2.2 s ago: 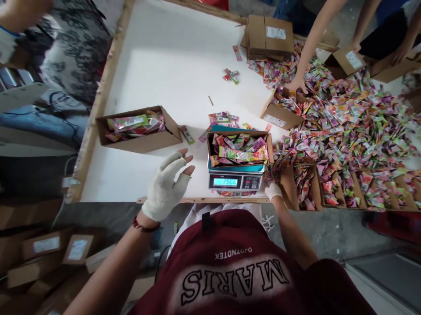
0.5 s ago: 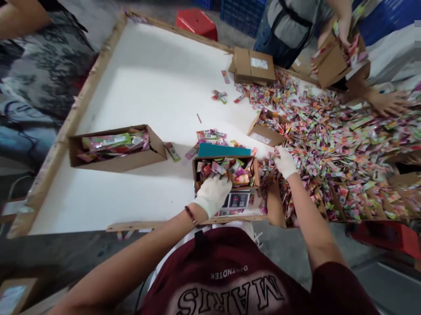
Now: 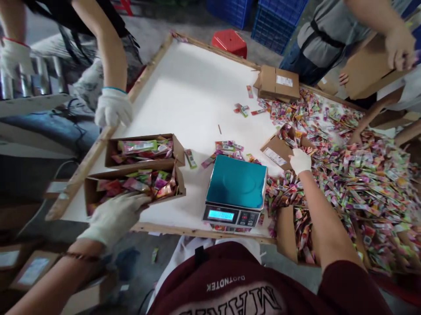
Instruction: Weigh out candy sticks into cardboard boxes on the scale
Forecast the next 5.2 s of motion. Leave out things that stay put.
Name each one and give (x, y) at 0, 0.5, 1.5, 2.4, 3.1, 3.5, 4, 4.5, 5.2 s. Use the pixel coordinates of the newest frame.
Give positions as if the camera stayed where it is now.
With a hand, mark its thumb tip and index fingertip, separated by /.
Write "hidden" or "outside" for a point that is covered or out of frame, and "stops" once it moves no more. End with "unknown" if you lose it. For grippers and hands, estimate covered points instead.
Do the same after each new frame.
open cardboard box of candy sticks: (135, 187) (141, 157) (146, 160) stops
open cardboard box of candy sticks: (285, 149) (242, 188) (244, 190) (244, 187) (244, 187) (244, 187) (244, 187) (244, 187) (250, 188)
open cardboard box of candy sticks: (296, 234) (296, 234) (296, 234) (296, 234) (296, 234) (296, 234) (296, 234) (296, 234) (305, 231)
green candy stick packet: hidden hidden hidden hidden (293, 178) (291, 193) (268, 189) hidden hidden
left hand: (148, 204)/(152, 205) (156, 165)/(148, 170) (211, 197)/(204, 198) (244, 193)/(249, 191) (192, 199)/(195, 190) (175, 211)/(178, 202) (198, 221)/(199, 210) (205, 230)/(204, 216) (249, 184)/(247, 182)
right hand: (285, 155)/(289, 154) (248, 202)/(245, 204) (279, 213)/(277, 208) (273, 208)/(275, 203) (295, 181)/(291, 175) (301, 195)/(297, 194) (273, 172)/(260, 164) (247, 182)/(243, 163) (291, 241)/(291, 239)

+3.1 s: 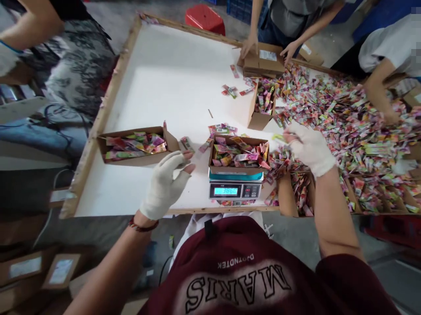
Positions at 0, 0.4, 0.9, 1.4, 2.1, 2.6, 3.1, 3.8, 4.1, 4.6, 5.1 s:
open cardboard box of candy sticks: (239, 155) (239, 155) (239, 155) (239, 155) (244, 154) (226, 164) (139, 170) (145, 126) stops
open cardboard box of candy sticks: (296, 192) (296, 192) (296, 192) (296, 192) (300, 190) (306, 171) (236, 148) (234, 151) (234, 151) (242, 152) (245, 152)
green candy stick packet: (282, 137) (281, 150) (260, 150) hidden hidden hidden hidden hidden hidden hidden hidden
left hand: (192, 167)/(193, 160) (178, 182)/(180, 176) (201, 185)/(201, 178) (209, 189)/(206, 180) (242, 147)/(241, 149) (222, 181)/(228, 182) (163, 177)/(161, 173) (157, 143)/(149, 138) (201, 148)/(195, 139) (227, 149)/(215, 130) (188, 168)/(186, 159)
right hand: (283, 139)/(280, 136) (289, 149)/(287, 150) (263, 133)/(251, 129) (240, 143)/(234, 128) (289, 201)/(289, 200) (300, 186)/(299, 184) (244, 166)/(237, 161) unknown

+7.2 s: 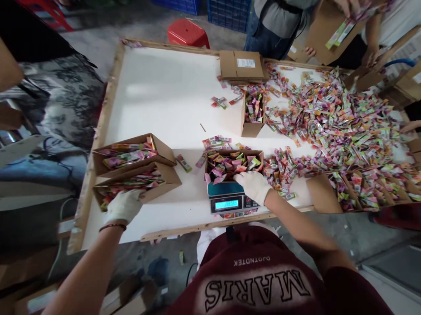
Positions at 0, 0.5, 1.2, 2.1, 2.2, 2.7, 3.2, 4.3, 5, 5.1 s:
open cardboard box of candy sticks: (234, 166) (235, 172) (241, 182) (241, 182) (241, 182) (241, 182) (241, 182) (245, 182) (238, 171) (240, 169)
pink candy stick packet: hidden hidden (293, 162) (307, 152) (273, 161) (274, 165) hidden hidden hidden hidden
left hand: (144, 194)/(144, 197) (175, 187)/(174, 178) (204, 186)/(203, 175) (205, 188)/(205, 182) (209, 185)/(209, 179) (195, 195)/(196, 188) (205, 196)/(204, 189) (226, 178)/(226, 172) (235, 184)/(233, 180) (234, 184)/(233, 180)
right hand: (242, 183)/(236, 181) (258, 177)/(253, 167) (307, 165)/(305, 160) (301, 159)/(296, 152) (279, 162)/(271, 158) (285, 161)/(281, 162) (245, 165)/(244, 161) (253, 161)/(249, 157) (246, 160)/(241, 152) (240, 161)/(238, 151)

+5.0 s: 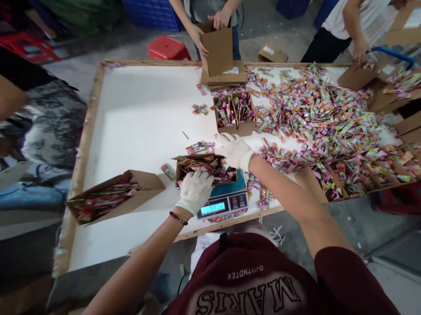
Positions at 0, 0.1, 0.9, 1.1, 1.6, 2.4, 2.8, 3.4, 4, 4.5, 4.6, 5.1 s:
open cardboard box of candy sticks: (206, 171) (207, 168) (141, 190) (115, 199) (81, 184) (90, 188) stops
open cardboard box of candy sticks: (319, 184) (319, 184) (306, 174) (302, 170) (205, 172) stops
small bunch of candy sticks: hidden hidden hidden hidden hidden hidden (262, 158) (211, 145) hidden hidden hidden hidden
purple candy stick packet: hidden hidden hidden hidden hidden hidden hidden hidden hidden (225, 146) (273, 138) hidden

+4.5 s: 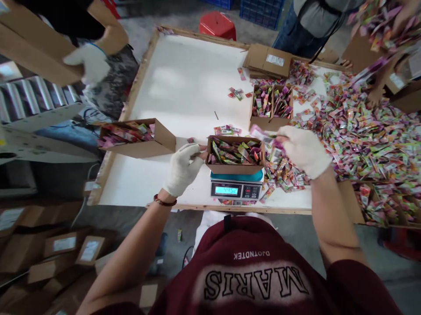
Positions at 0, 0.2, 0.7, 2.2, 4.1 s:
purple candy stick packet: (263, 134) (315, 140) hidden hidden hidden
left hand: (205, 154)/(207, 152) (201, 155)/(204, 152) (217, 153)/(218, 152) (202, 158)/(205, 158) (230, 165)/(231, 159)
right hand: (282, 138)/(278, 141) (310, 141)/(309, 135) (241, 149)/(242, 149) (243, 157)/(240, 147) unknown

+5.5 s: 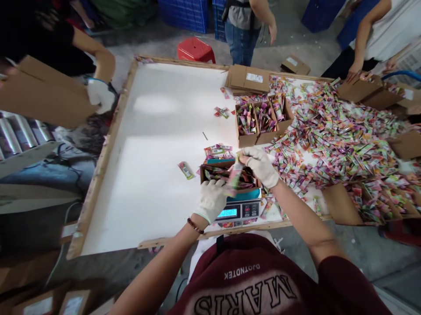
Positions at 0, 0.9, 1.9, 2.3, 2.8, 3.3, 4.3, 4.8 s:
open cardboard box of candy sticks: (228, 179) (228, 174) (140, 189) (125, 173) (132, 173) stops
open cardboard box of candy sticks: (247, 123) (247, 123) (241, 148) (238, 160) (233, 180) (232, 182) (239, 183) (239, 183)
pink and green candy stick packet: (235, 175) (233, 167) hidden hidden hidden hidden hidden hidden
left hand: (227, 192)/(228, 191) (222, 181)/(215, 174) (151, 201)/(157, 200) (140, 179)/(138, 180) (200, 188)/(200, 173) (211, 190)/(210, 179) (210, 194)/(214, 182) (193, 209)/(195, 196)
right hand: (240, 157)/(239, 162) (243, 152)/(247, 159) unknown

